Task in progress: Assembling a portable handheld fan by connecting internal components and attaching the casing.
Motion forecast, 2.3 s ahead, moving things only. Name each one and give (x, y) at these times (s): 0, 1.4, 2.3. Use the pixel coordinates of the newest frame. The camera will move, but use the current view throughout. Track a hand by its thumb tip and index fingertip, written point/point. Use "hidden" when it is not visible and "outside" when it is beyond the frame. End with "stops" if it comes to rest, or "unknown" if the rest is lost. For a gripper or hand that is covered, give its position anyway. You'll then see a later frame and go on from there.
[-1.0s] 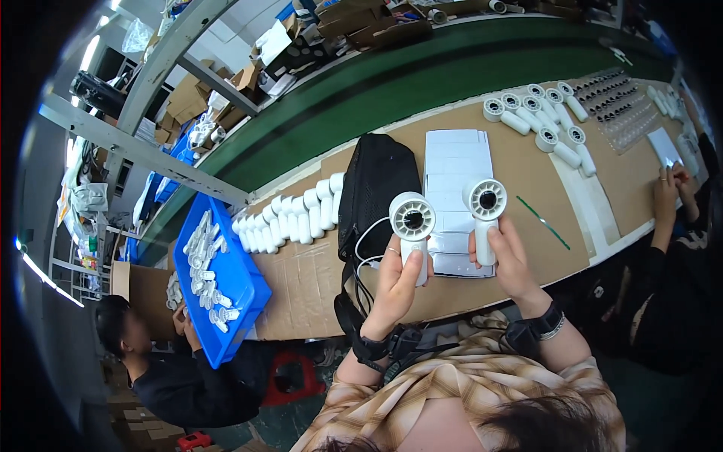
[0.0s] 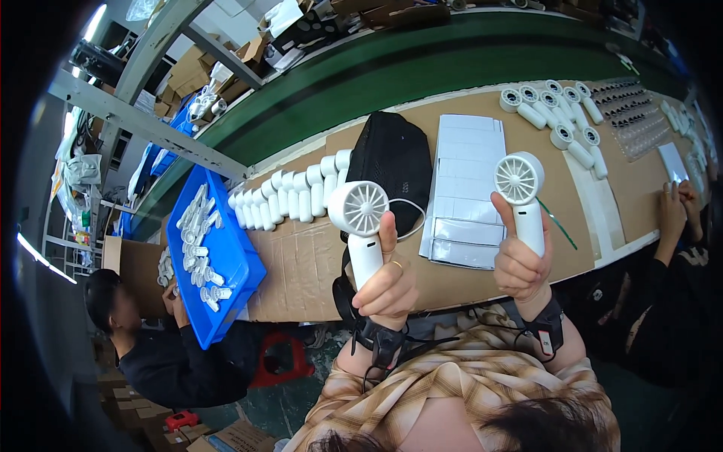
white handheld fan: (363, 232) (309, 272) (258, 313)
white handheld fan: (523, 200) (448, 237) (367, 267)
left hand: (361, 251)/(391, 206) (320, 277)/(328, 256) (269, 328)/(259, 311)
right hand: (536, 208)/(484, 196) (474, 238)/(406, 253) (389, 261)/(333, 289)

